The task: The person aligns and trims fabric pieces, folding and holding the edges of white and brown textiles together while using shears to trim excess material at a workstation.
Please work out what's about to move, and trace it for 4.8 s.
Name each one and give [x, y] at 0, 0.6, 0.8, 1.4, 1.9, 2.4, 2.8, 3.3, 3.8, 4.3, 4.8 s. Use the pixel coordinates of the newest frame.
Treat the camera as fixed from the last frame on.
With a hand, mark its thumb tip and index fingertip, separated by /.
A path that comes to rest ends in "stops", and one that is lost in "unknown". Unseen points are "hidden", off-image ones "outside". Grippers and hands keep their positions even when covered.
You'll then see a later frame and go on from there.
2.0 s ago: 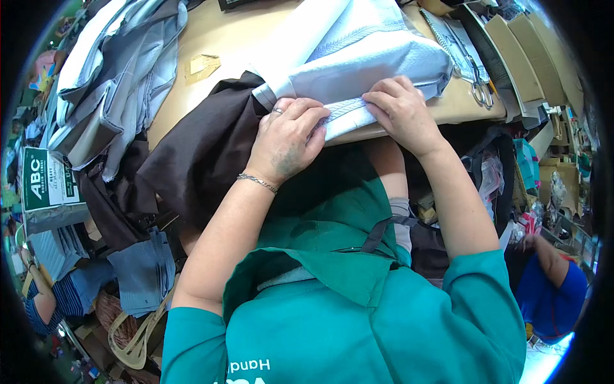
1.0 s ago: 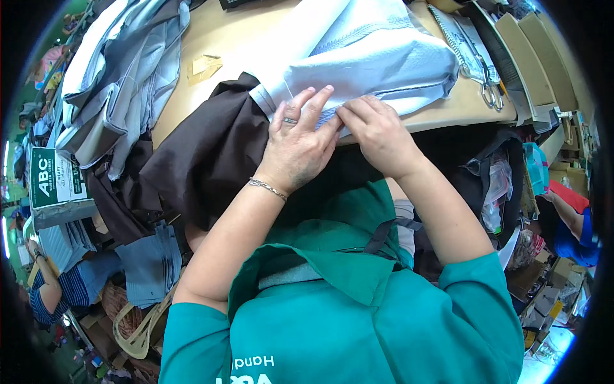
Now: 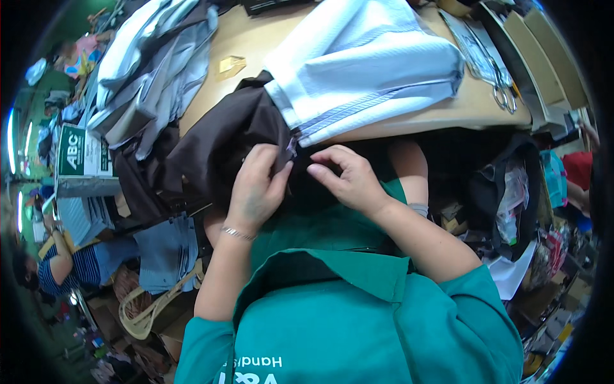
white bag with brown lining: [321, 84] [328, 93] [327, 92] [364, 105] [380, 93] [375, 124] [362, 120] [363, 123] [361, 118] [362, 117] [358, 121]
left hand: [286, 161]/[283, 160] [291, 207]/[298, 200] [317, 211]/[322, 209] [340, 163]/[350, 144] [368, 132]/[359, 101] [396, 147]/[382, 116] [391, 159]/[378, 131] [374, 191]/[361, 148] [381, 188]/[364, 162] [379, 186]/[372, 172] [375, 201]/[365, 174]
right hand: [310, 169]/[315, 159] [312, 190]/[323, 183] [324, 190]/[329, 182] [323, 226]/[330, 219] [353, 241]/[357, 231] [465, 57]/[483, 54] [437, 53]/[448, 53] [434, 54]/[446, 53] [435, 55]/[448, 52] [432, 55]/[446, 52] [433, 55]/[455, 43]

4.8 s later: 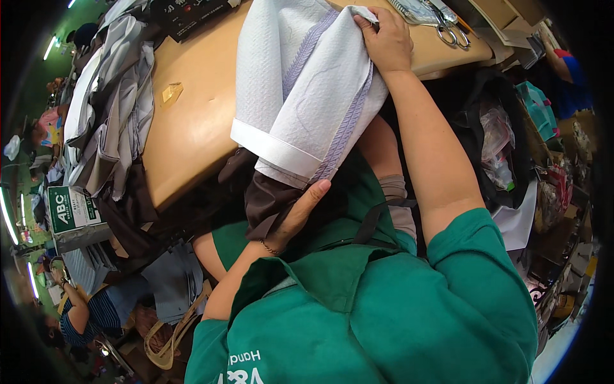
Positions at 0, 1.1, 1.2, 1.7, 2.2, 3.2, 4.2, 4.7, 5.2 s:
white bag with brown lining: [299, 108] [303, 103] [303, 104] [302, 105] [302, 108] [291, 90] [162, 94] [203, 105] [207, 85]
left hand: [326, 182]/[316, 158] [324, 169]/[326, 146] [325, 169]/[326, 147] [326, 168]/[326, 148] [318, 172]/[310, 154] [278, 142]/[274, 134] [105, 219]/[117, 184] [194, 142]/[161, 128] [262, 105]/[249, 98]
right hand: [360, 17]/outside [357, 18]/[374, 10] [357, 18]/[374, 10] [358, 19]/[376, 10] [355, 20]/[372, 11] [332, 127]/[330, 102] [135, 1]/outside [272, 106]/[284, 103] [271, 104]/[276, 83]

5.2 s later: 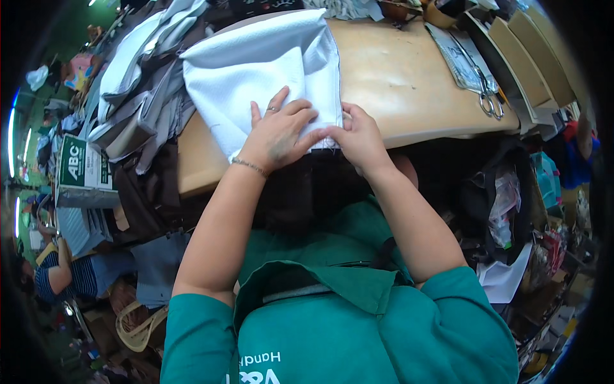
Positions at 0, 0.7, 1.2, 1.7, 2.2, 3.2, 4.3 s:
white bag with brown lining: [269, 91] [267, 122] [265, 124] [267, 125] [267, 124] [257, 117] [282, 137]
left hand: [320, 128]/[305, 117] [335, 218]/[334, 209] [329, 210]/[316, 206] [336, 238]/[334, 237] [334, 196]/[332, 213] [293, 173]/[288, 156] [218, 177]/[245, 145]
right hand: [325, 129]/[331, 109] [332, 187]/[330, 173] [320, 198]/[326, 189] [337, 192]/[331, 181] [340, 193]/[329, 177] [303, 228]/[306, 221] [366, 34]/[372, 41]

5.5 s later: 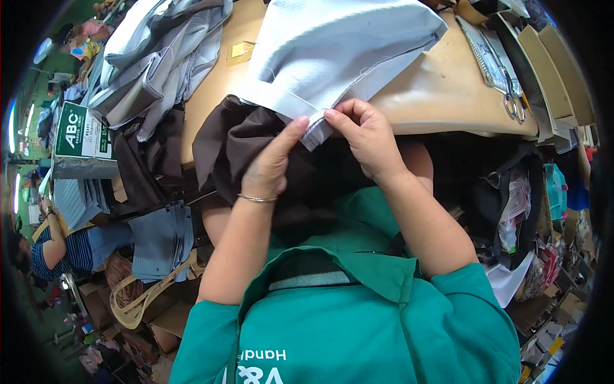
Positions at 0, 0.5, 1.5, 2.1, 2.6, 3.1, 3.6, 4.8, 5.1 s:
white bag with brown lining: [312, 75] [316, 88] [318, 92] [317, 92] [339, 74] [335, 74] [336, 75] [329, 83] [332, 84]
left hand: [299, 126]/[305, 110] [331, 132]/[334, 122] [321, 133]/[328, 122] [305, 127]/[317, 119] [312, 89]/[310, 79] [322, 98]/[321, 100] [304, 90]/[295, 86] [320, 131]/[308, 94] [329, 136]/[316, 89]
right hand: [328, 111]/[328, 116] [345, 148]/[345, 141] [342, 130]/[334, 128] [348, 113]/[339, 108] [349, 99]/[351, 99] [333, 128]/[347, 115] [331, 132]/[329, 125] [339, 147]/[325, 126] [346, 148]/[331, 129]

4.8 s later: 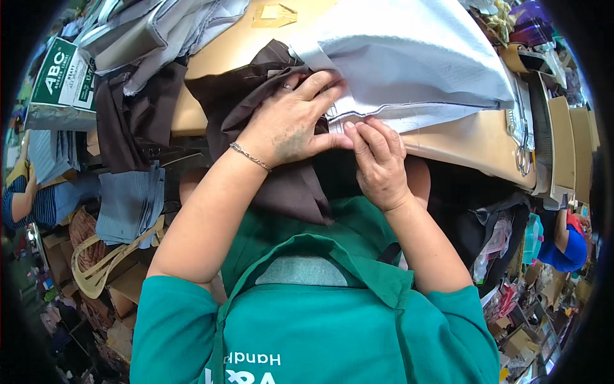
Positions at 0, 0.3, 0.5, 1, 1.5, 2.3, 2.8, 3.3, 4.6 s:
white bag with brown lining: [369, 82] [371, 83] [371, 82] [369, 76] [367, 74] [369, 77] [380, 70] [380, 73] [365, 69]
metal shears: [523, 132] [523, 132] [523, 132] [523, 132] [523, 132] [523, 132] [523, 132] [525, 134] [480, 126]
left hand: [344, 130]/[343, 85] [352, 138]/[351, 82] [352, 136]/[355, 81] [352, 132]/[353, 80] [357, 134]/[353, 79] [358, 132]/[354, 79] [354, 134]/[357, 81] [350, 136]/[350, 82] [344, 133]/[343, 76]
right hand: [356, 151]/[350, 125] [363, 154]/[355, 131] [374, 150]/[366, 131] [362, 128]/[358, 117] [366, 124]/[362, 114] [363, 128]/[351, 112] [371, 132]/[347, 109] [521, 153]/[524, 155] [510, 196]/[530, 149]

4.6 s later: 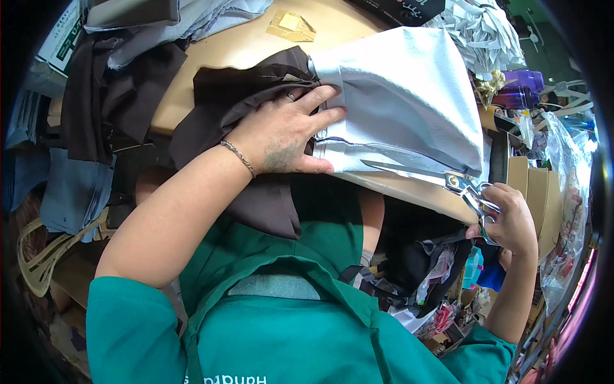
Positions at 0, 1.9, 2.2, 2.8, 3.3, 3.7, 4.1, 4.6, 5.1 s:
white bag with brown lining: [365, 110] [361, 109] [361, 108] [363, 108] [366, 111] [382, 111] stops
metal shears: [451, 180] [426, 172] [425, 168] [414, 158] [512, 188] [481, 188] [484, 180] stops
left hand: [328, 165]/[342, 111] [325, 164]/[334, 96] [328, 165]/[335, 97] [329, 164]/[336, 96] [326, 167]/[334, 101] [327, 167]/[335, 103] [350, 171]/[341, 112] [352, 165]/[360, 127] [351, 162]/[361, 124]
right hand: [465, 239]/[487, 203] [450, 220]/[459, 201] [451, 221]/[469, 195] [444, 203]/[457, 184] [495, 231]/[492, 225] [472, 195]/[475, 200] [391, 176]/[393, 164] [364, 168]/[364, 153] [362, 165]/[361, 147]

